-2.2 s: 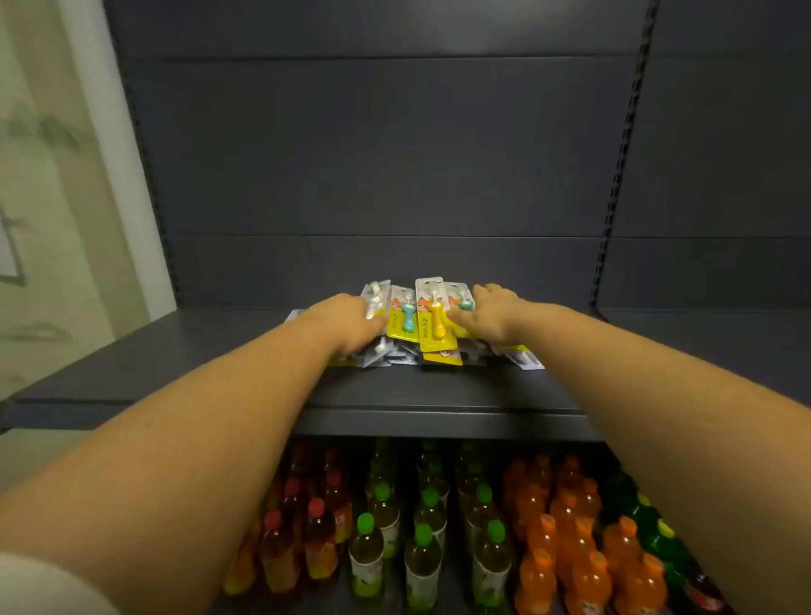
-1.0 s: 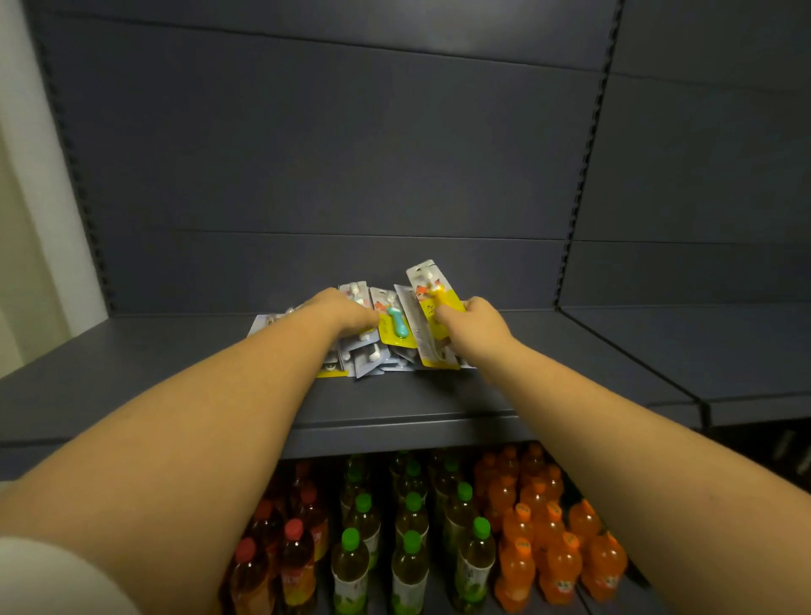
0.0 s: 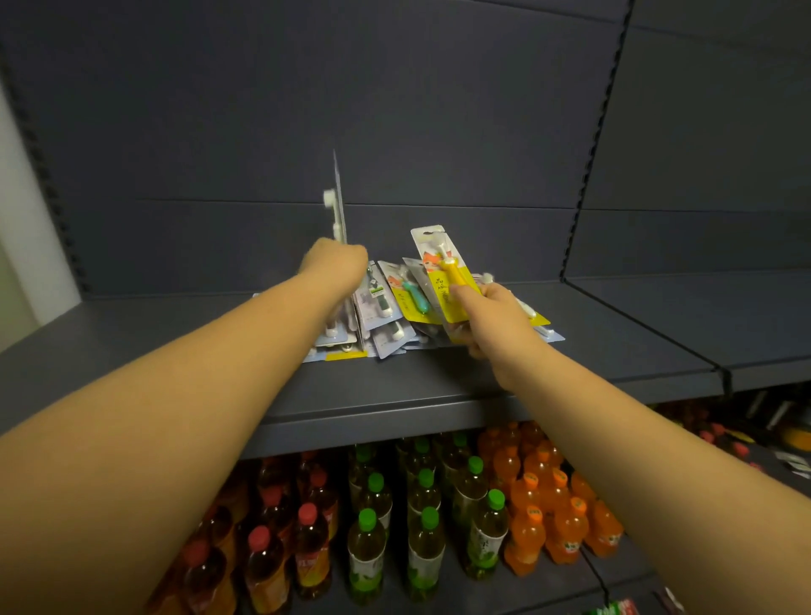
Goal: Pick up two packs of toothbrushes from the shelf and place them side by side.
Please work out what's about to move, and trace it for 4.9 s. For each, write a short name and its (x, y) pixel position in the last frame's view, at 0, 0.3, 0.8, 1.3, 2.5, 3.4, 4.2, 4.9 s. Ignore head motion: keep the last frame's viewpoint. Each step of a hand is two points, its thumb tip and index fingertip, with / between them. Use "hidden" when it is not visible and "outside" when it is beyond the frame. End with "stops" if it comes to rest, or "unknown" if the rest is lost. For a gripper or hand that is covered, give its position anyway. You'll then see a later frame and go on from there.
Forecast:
white toothbrush in pink and yellow pack: (338, 222) (389, 250) (594, 353) outside outside outside outside outside
yellow toothbrush in fox pack: (447, 274) (471, 279) (688, 348) outside outside outside outside outside
left hand: (352, 257)/(342, 257) (414, 267)/(393, 275) (602, 406)/(572, 375) outside outside outside outside outside
right hand: (457, 287)/(458, 297) (474, 309)/(467, 313) (680, 393)/(682, 388) outside outside outside outside outside

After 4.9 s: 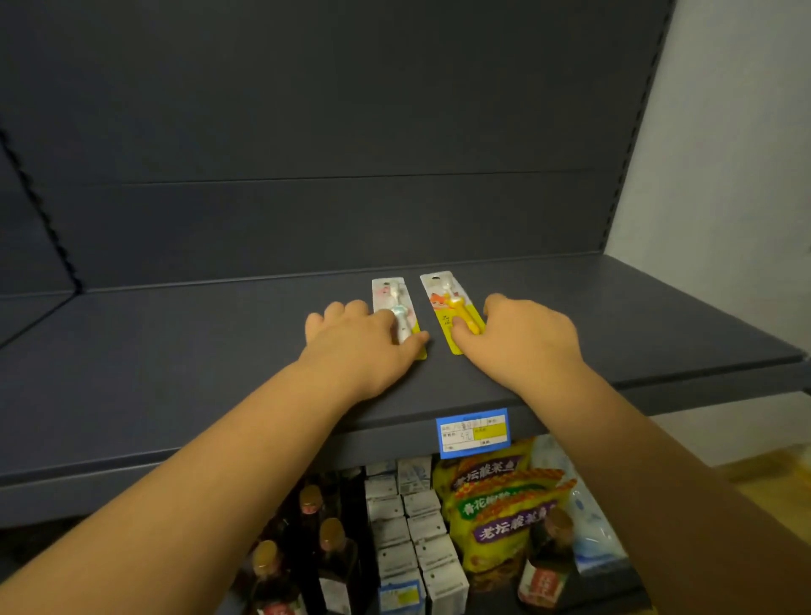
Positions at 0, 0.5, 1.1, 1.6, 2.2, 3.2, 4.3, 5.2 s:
left hand: (426, 328)/(388, 331) (431, 335)/(424, 310) (437, 334)/(420, 314) (417, 302)/(398, 290) outside unknown
right hand: (461, 312)/(493, 320) (475, 312)/(487, 320) (480, 311)/(491, 313) (486, 307)/(501, 313) (67, 365)/(87, 293) unknown

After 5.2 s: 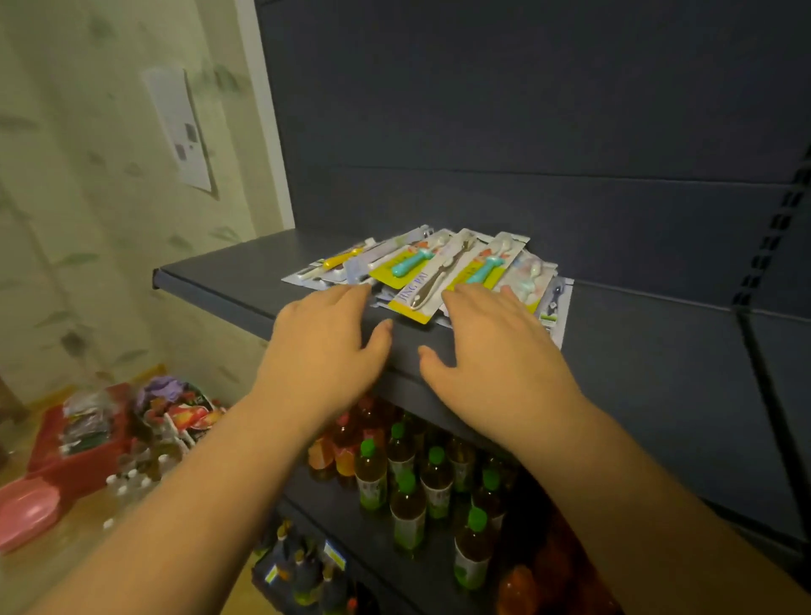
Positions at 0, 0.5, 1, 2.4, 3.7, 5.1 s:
teal toothbrush in fox pack: (413, 259) (413, 259) (418, 247) (386, 223) outside hidden
left hand: (390, 319)/(368, 280) (420, 261)/(400, 241) (410, 249)/(394, 251) (402, 241)/(390, 228) unknown
right hand: (418, 341)/(438, 303) (447, 286)/(474, 273) (468, 287)/(498, 284) (468, 267)/(488, 273) unknown

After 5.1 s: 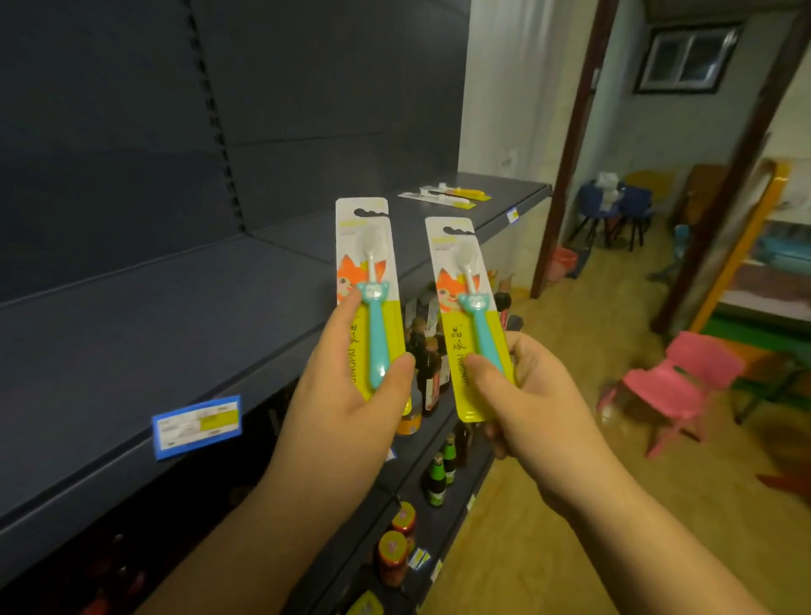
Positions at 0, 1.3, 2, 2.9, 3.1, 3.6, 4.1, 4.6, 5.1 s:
teal toothbrush in fox pack: (373, 304) (497, 178) (492, 162) (472, 181) (471, 182) stops
teal toothbrush in fox pack: (470, 317) (534, 175) (508, 162) (496, 172) (496, 171) (498, 170) (497, 171) (500, 170) (515, 157)
left hand: (405, 355)/(358, 275) (521, 192)/(497, 165) (516, 165)/(499, 156) (498, 179)/(475, 183) (497, 179)/(478, 183) (495, 183)/(483, 183) (496, 182)/(486, 183) (496, 182)/(485, 184) (501, 174)/(487, 168)
right hand: (466, 350)/(468, 354) (528, 191)/(526, 197) (502, 169)/(496, 165) (486, 179)/(480, 182) (486, 179)/(481, 183) (488, 178)/(482, 182) (487, 178)/(480, 182) (489, 178)/(484, 182) (496, 169)/(490, 171)

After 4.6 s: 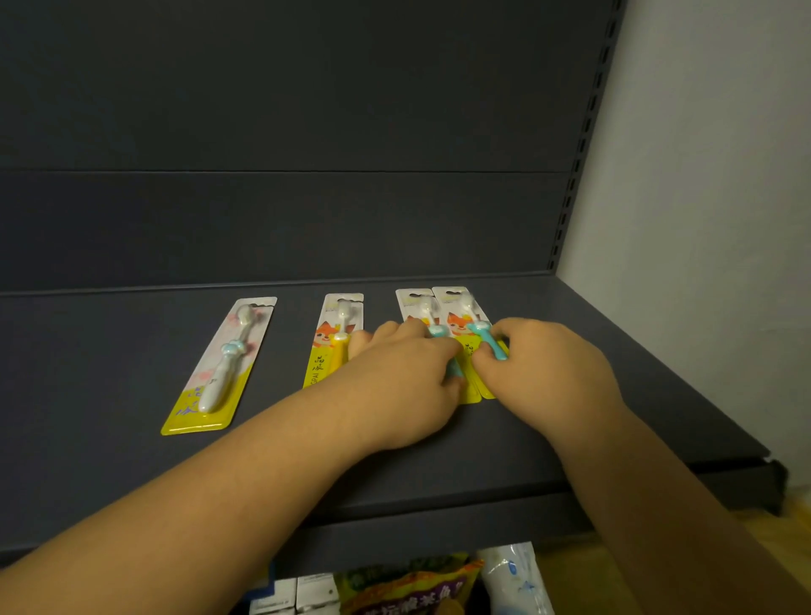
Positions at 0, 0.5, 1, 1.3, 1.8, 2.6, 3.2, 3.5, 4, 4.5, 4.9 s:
left hand: (464, 365)/(462, 350) (408, 365)/(411, 317) outside unknown
right hand: (484, 337)/(488, 338) (454, 330)/(453, 324) outside outside unknown

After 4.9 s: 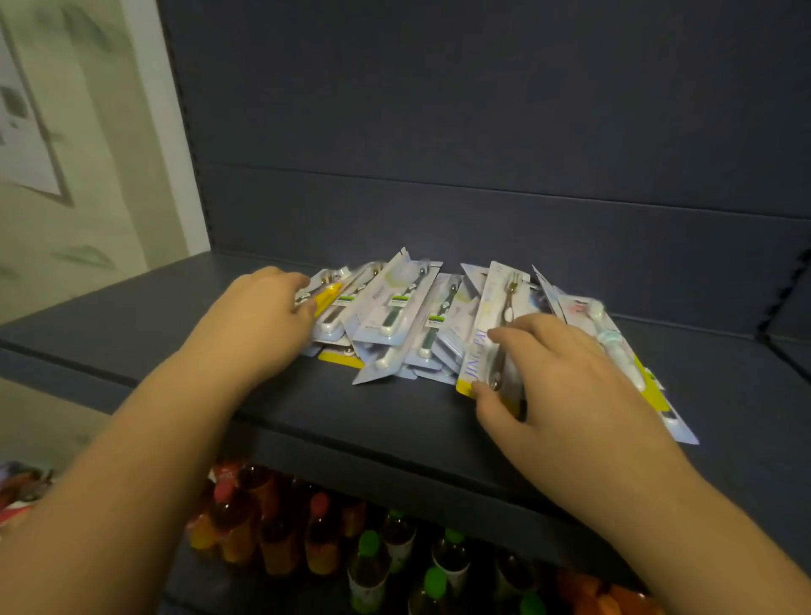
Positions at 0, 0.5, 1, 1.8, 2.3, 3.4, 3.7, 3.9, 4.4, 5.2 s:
yellow toothbrush in fox pack: (324, 297) (325, 293) (330, 263) (353, 267) (407, 266) outside hidden hidden hidden hidden
left hand: (311, 298)/(307, 288) (331, 303)/(299, 312) (320, 284)/(299, 298) (353, 291)/(339, 264) (408, 293)/(399, 265) unknown
right hand: (476, 380)/(480, 329) (462, 371)/(474, 326) (440, 367)/(452, 341) (514, 342)/(532, 337) (609, 359)/(628, 364) unknown

